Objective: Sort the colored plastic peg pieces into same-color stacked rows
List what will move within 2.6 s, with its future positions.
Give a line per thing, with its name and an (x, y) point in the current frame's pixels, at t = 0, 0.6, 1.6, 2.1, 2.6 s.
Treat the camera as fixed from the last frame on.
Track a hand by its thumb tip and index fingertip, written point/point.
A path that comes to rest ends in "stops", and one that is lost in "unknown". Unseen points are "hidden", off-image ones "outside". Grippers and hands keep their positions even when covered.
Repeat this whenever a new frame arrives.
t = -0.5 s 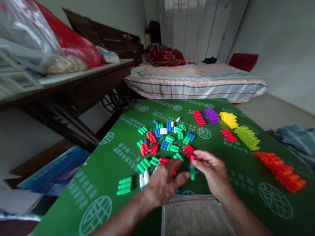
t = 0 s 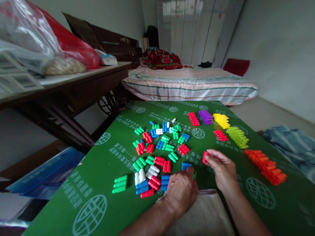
single red peg: (205, 157) (222, 153) (224, 143) (223, 140) (223, 139)
green double peg block: (194, 175) (179, 153) (176, 154) stops
left hand: (191, 181)/(191, 173) (177, 156)/(176, 152) unknown
right hand: (204, 156)/(206, 152) (222, 152)/(222, 151) (220, 143)/(227, 135) (221, 139)/(229, 132) (221, 139)/(229, 132)

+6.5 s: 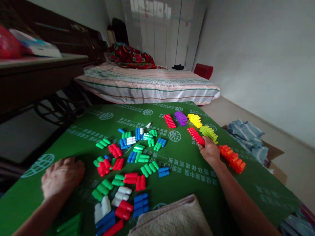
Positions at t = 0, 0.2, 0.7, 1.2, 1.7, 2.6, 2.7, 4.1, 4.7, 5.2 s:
red double peg block: (140, 183) (140, 183) (140, 183) (142, 186) (146, 187) (155, 193) (156, 194) hidden hidden hidden
right hand: (201, 144)/(203, 138) (202, 145)/(204, 138) (160, 178)/(156, 176) (141, 193)/(144, 188) (150, 195)/(149, 187) (158, 197)/(159, 195) (159, 195)/(158, 194) unknown

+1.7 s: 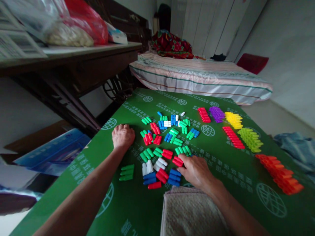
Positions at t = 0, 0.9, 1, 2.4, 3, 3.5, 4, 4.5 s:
red double peg block: (178, 161) (186, 169) (186, 169) hidden hidden hidden (227, 127) (227, 126)
right hand: (181, 168)/(180, 162) (188, 172)/(188, 171) (189, 171)/(187, 170) unknown

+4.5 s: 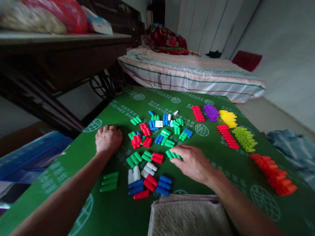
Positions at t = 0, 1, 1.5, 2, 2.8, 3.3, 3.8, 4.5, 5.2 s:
red double peg block: (157, 158) (210, 156) (214, 152) (227, 129) stops
right hand: (174, 158)/(172, 155) (219, 160)/(208, 158) (215, 153)/(215, 151) (225, 131)/(231, 121) (224, 131)/(231, 120) (224, 131)/(230, 122) (224, 130)/(230, 123) (210, 136)/(211, 131) (155, 192)/(149, 189)

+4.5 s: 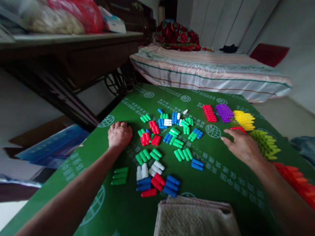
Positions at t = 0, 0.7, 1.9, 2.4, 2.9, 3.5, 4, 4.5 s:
red double peg block: (158, 182) (156, 180) (213, 167) (247, 141) (244, 137) stops
right hand: (223, 137)/(223, 132) (163, 190)/(157, 186) (218, 176)/(212, 174) (245, 143)/(250, 134) (244, 137)/(252, 128) (242, 137)/(251, 129) (259, 134)/(258, 129) (250, 143)/(247, 141)

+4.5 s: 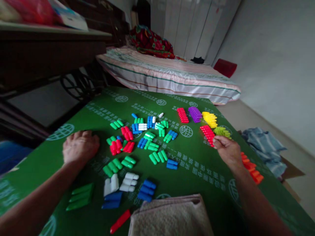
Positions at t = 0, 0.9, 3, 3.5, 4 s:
red double peg block: (116, 147) (116, 147) (215, 141) (213, 138) (214, 138)
red double peg block: (128, 147) (127, 154) (129, 146) stops
left hand: (97, 135)/(92, 135) (93, 141)/(93, 140) unknown
right hand: (213, 140)/(212, 138) (122, 161)/(117, 161) (214, 143)/(220, 133) (212, 141)/(218, 130) (212, 140)/(218, 131)

